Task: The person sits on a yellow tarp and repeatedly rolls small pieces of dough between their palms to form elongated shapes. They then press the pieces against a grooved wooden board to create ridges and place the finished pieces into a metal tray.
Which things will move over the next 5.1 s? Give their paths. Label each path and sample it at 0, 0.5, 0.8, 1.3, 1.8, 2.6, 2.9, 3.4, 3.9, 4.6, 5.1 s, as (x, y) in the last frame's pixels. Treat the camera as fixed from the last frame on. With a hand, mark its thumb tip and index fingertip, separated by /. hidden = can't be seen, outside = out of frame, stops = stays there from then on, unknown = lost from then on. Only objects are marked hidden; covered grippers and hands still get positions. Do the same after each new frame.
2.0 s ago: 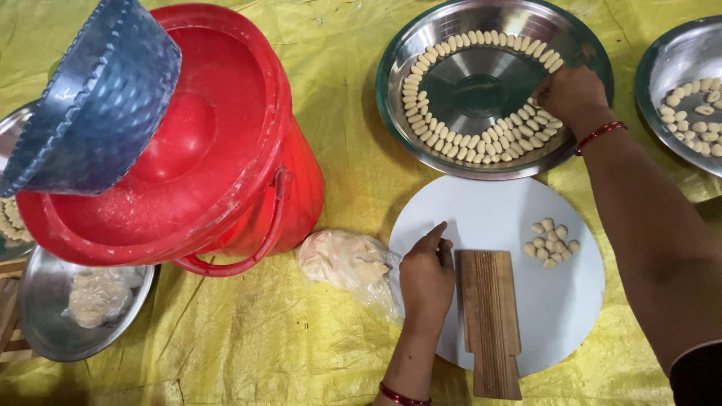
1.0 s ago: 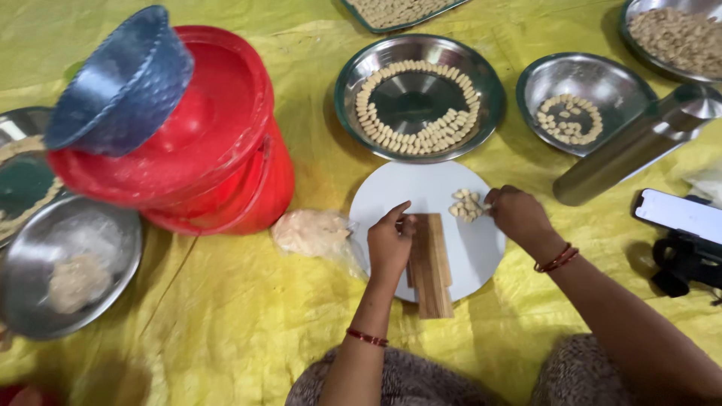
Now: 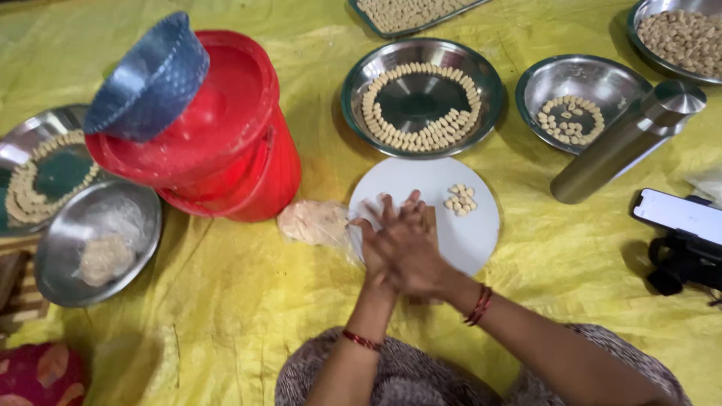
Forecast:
small dough piece: hidden hidden hidden (403, 263) (445, 242) hidden hidden hidden (428, 213) stops
left hand: (366, 223)/(405, 195) (368, 233)/(419, 198) (367, 237)/(404, 235) (348, 223)/(394, 202) (405, 251)/(401, 216) (418, 258)/(395, 205) (417, 262)/(399, 208) stops
right hand: (374, 273)/(357, 211) (366, 274)/(359, 210) (367, 296)/(351, 232) (398, 265)/(392, 250) (418, 222)/(422, 213) (415, 226)/(411, 220) (415, 228)/(415, 222) (416, 224)/(414, 212) (419, 203)/(417, 197) (460, 179)/(457, 169) (467, 193)/(456, 174)

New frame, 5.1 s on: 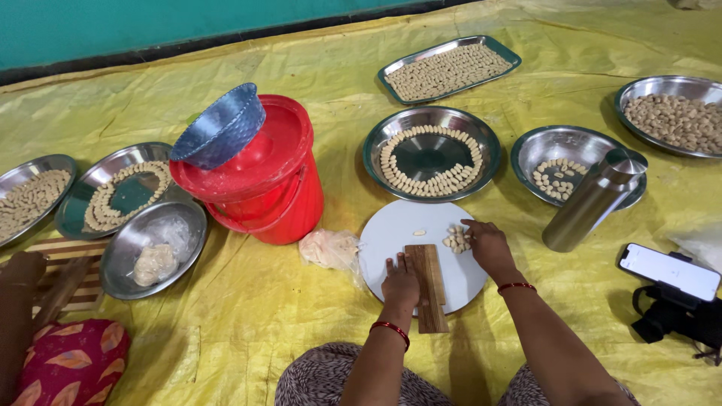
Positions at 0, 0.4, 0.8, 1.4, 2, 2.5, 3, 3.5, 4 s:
small dough piece: hidden (411, 235) hidden hidden (407, 281) (421, 272) (434, 263) (425, 270) (426, 269)
left hand: (426, 306)/(405, 252) (398, 219)/(403, 216) (386, 228)/(414, 215) (388, 233)/(431, 220) (375, 240)/(417, 238) (395, 237)/(407, 233) (423, 308)/(412, 256) stops
right hand: (473, 241)/(463, 222) (423, 245)/(418, 226) (391, 270)/(379, 226) (389, 285)/(372, 231) (400, 251)/(382, 234) (408, 262)/(407, 256) (431, 266)/(434, 259) (427, 273)/(427, 264) (427, 265)/(427, 243)

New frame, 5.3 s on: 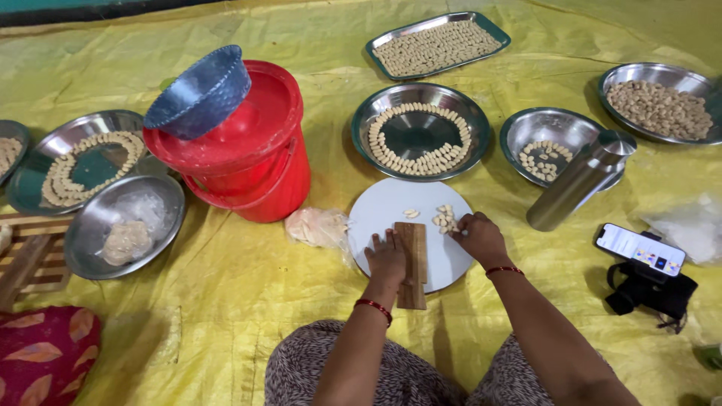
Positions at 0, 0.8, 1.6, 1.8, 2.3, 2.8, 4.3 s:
small dough piece: hidden (458, 223) hidden hidden hidden hidden (413, 250)
left hand: (409, 285)/(395, 231) (402, 219)/(411, 216) (387, 222)/(418, 199) (398, 219)/(429, 201) (381, 214)/(415, 192) (390, 209)/(427, 220) (405, 280)/(393, 237)
right hand: (451, 234)/(461, 228) (448, 227)/(447, 223) (375, 280)/(367, 214) (368, 277)/(373, 206) (371, 268)/(373, 209) (377, 271)/(373, 214) (409, 254)/(417, 233)

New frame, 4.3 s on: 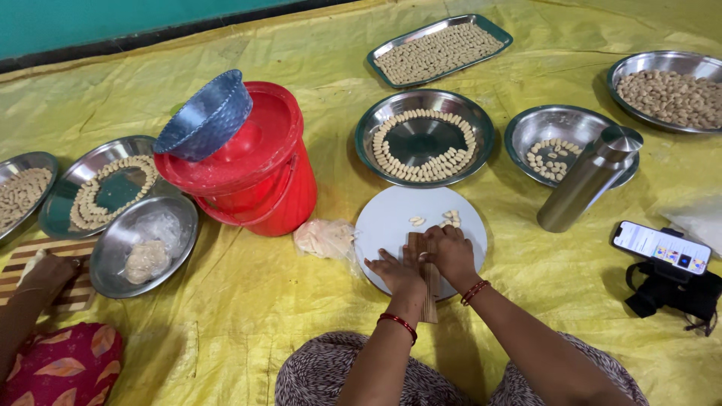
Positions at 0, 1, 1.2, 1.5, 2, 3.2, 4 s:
small dough piece: (424, 256) (427, 221) stops
left hand: (418, 287)/(404, 244) (423, 291)/(406, 247) (420, 288)/(404, 244) (422, 295)/(405, 244) (393, 217)/(408, 213) (389, 227)/(426, 209) (359, 220)/(413, 203)
right hand: (421, 260)/(428, 238) (437, 227)/(443, 217) (457, 227)/(459, 220) (447, 243)/(456, 231) (414, 243)/(418, 232) (379, 277)/(369, 221) (408, 247)/(400, 224)

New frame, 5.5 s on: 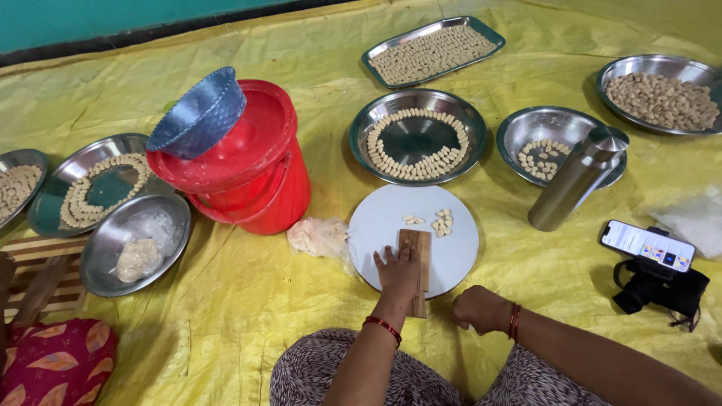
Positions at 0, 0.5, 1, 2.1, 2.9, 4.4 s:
small dough piece: hidden hidden (409, 250) hidden (416, 236) (411, 226)
left hand: (417, 295)/(413, 246) (409, 296)/(397, 236) (405, 281)/(398, 234) (414, 296)/(402, 229) (415, 298)/(403, 232) (415, 257)/(400, 243)
right hand: (479, 324)/(469, 326) (447, 286)/(439, 282) (407, 252)/(409, 245) (418, 251)/(418, 239) (417, 230)/(420, 220) (442, 239)/(452, 231)

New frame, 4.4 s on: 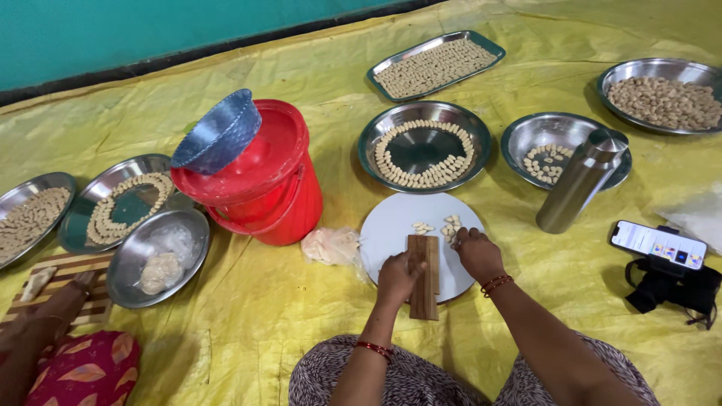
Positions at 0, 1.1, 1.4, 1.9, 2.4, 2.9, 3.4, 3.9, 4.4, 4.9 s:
small dough piece: hidden hidden hidden hidden hidden hidden (406, 259) (437, 253) (431, 255) (426, 256)
left hand: (426, 265)/(411, 251) (388, 224)/(424, 212) (407, 220)/(437, 203) (395, 229)/(438, 209) (403, 225)/(441, 209) (397, 224)/(435, 225) (368, 230)/(408, 216) (419, 302)/(401, 253) (418, 311)/(405, 257) (418, 302)/(403, 256)
right hand: (452, 246)/(462, 237) (391, 277)/(385, 232) (400, 266)/(394, 215) (393, 289)/(367, 238) (399, 267)/(385, 214) (397, 273)/(381, 223) (412, 267)/(406, 255) (434, 259)/(436, 251) (419, 270)/(422, 266) (419, 264)/(421, 254)

